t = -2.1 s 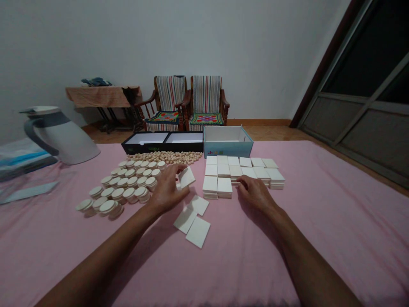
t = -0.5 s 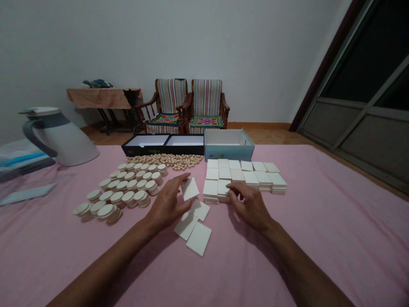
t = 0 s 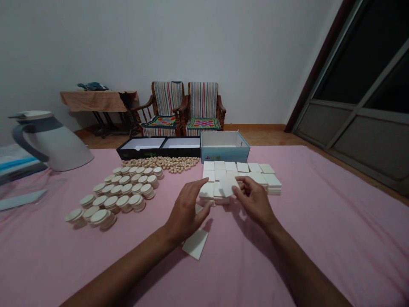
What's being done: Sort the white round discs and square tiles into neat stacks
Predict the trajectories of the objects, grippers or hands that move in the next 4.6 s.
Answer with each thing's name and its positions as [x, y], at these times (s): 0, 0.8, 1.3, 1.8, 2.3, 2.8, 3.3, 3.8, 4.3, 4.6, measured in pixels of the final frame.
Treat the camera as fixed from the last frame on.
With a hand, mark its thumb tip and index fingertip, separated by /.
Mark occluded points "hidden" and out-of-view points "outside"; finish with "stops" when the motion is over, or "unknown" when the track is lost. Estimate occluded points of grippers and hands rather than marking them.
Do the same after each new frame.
white square tile: [219, 190] [219, 190] [219, 190] [219, 190] [219, 190] [209, 192] [219, 188] stops
white square tile: [228, 185] [238, 201] stops
white square tile: [199, 209] [199, 209] [195, 217] [221, 206] [241, 198] [247, 200] stops
white square tile: [207, 189] [207, 189] [207, 189] [192, 191] [192, 191] [192, 192] [204, 189] [208, 189] stops
left hand: [207, 202]/[209, 182] [188, 224]/[193, 205] [186, 218]/[196, 211] [186, 202]/[190, 185] [188, 201]/[190, 189] [190, 202]/[190, 188] [205, 196]/[203, 187] [212, 199]/[205, 191] [208, 199]/[204, 189] [207, 188]/[201, 179]
right hand: [235, 188]/[233, 182] [247, 204]/[243, 197] [214, 222]/[207, 224] [207, 229]/[194, 222] [247, 204]/[242, 195] [210, 200]/[215, 187] [226, 197]/[219, 182] [223, 198]/[217, 183] [225, 197]/[222, 181] [222, 189]/[221, 177]

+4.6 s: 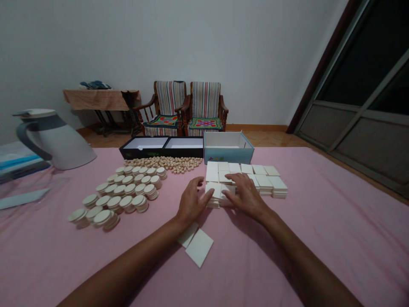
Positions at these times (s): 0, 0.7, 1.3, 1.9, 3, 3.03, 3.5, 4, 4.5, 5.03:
white square tile: [188, 235] [188, 235] [188, 235] [188, 235] [188, 235] [188, 235] [188, 235] [182, 236] [217, 206] [241, 197]
white square tile: [199, 247] [198, 249] [233, 209] [252, 200] hidden hidden [241, 201] [241, 201] hidden hidden
left hand: [211, 190]/[205, 180] [181, 188]/[188, 185] [179, 191]/[185, 192] [181, 191]/[186, 193] [202, 208]/[208, 197] [202, 208]/[208, 197] [201, 201]/[206, 192] [181, 188]/[188, 186] [179, 189]/[186, 188] [180, 189]/[187, 190]
right hand: [226, 191]/[226, 178] [204, 240]/[207, 225] [233, 221]/[233, 205] [258, 210]/[255, 196] [240, 199]/[233, 193] [240, 199]/[233, 193] [215, 218]/[210, 222] [199, 243]/[179, 234] [222, 217]/[217, 202] [246, 192]/[250, 198]

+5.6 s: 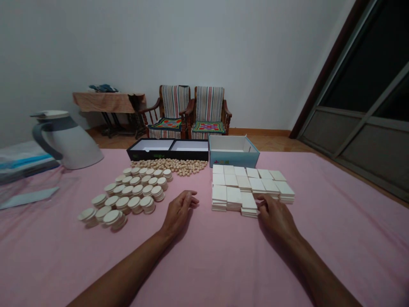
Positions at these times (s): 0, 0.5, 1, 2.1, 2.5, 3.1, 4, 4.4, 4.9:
left hand: [192, 193]/[197, 195] [198, 208]/[203, 203] [199, 210]/[204, 206] [131, 194]/[141, 183] [120, 162]/[124, 157] unknown
right hand: [264, 205]/[256, 200] [263, 203]/[258, 201] [264, 203]/[261, 202] [188, 216]/[185, 215] [192, 214]/[192, 210] [194, 214]/[193, 210] [183, 158]/[186, 154] [186, 161]/[185, 162] [187, 155]/[185, 155]

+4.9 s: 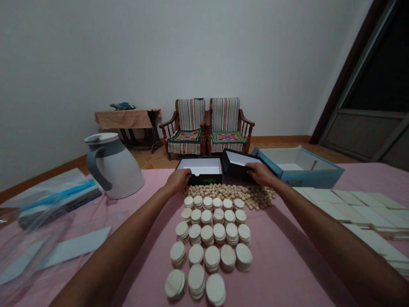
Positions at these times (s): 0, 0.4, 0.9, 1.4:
black box with white interior: [244, 165] [238, 153] [201, 188] [123, 236]
left hand: [190, 176]/[192, 177] [192, 173]/[193, 169] [160, 187]/[168, 194] [33, 261]/[48, 266]
right hand: [249, 172]/[243, 172] [248, 163]/[243, 163] [232, 208]/[225, 214] [250, 231]/[238, 211]

